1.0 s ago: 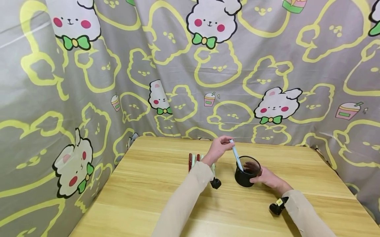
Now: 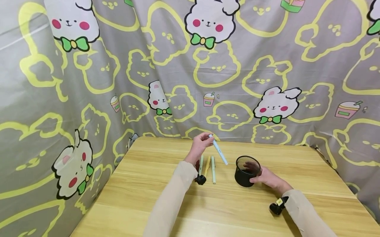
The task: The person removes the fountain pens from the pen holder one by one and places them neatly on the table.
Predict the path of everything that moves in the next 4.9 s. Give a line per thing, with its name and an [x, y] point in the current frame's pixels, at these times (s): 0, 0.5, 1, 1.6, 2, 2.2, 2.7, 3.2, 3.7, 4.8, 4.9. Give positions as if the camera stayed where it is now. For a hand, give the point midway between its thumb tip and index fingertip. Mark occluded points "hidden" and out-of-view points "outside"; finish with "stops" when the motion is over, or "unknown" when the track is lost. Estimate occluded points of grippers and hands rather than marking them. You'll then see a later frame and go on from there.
light blue fountain pen: [219, 150] [212, 152] [208, 155] [207, 161] [207, 165] [206, 166] [207, 167] [210, 169] [211, 169] [221, 167] [222, 168]
left hand: [215, 137] [209, 139] [205, 142] [204, 149] [204, 152] [204, 153] [205, 154] [209, 156] [210, 156] [220, 154] [221, 154]

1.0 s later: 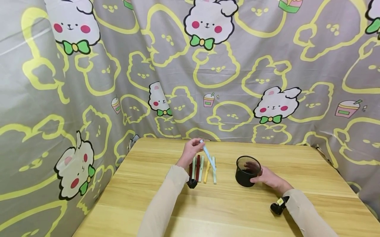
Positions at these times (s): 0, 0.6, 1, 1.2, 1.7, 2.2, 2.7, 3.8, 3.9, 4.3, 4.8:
light blue fountain pen: [208, 155] [207, 162] [207, 165] [207, 166] [208, 167] [211, 169] [211, 169] [221, 168] [222, 168] [222, 170] [218, 172]
left hand: [205, 143] [205, 149] [204, 152] [204, 153] [206, 154] [209, 157] [210, 157] [220, 154] [221, 154] [221, 158] [220, 159]

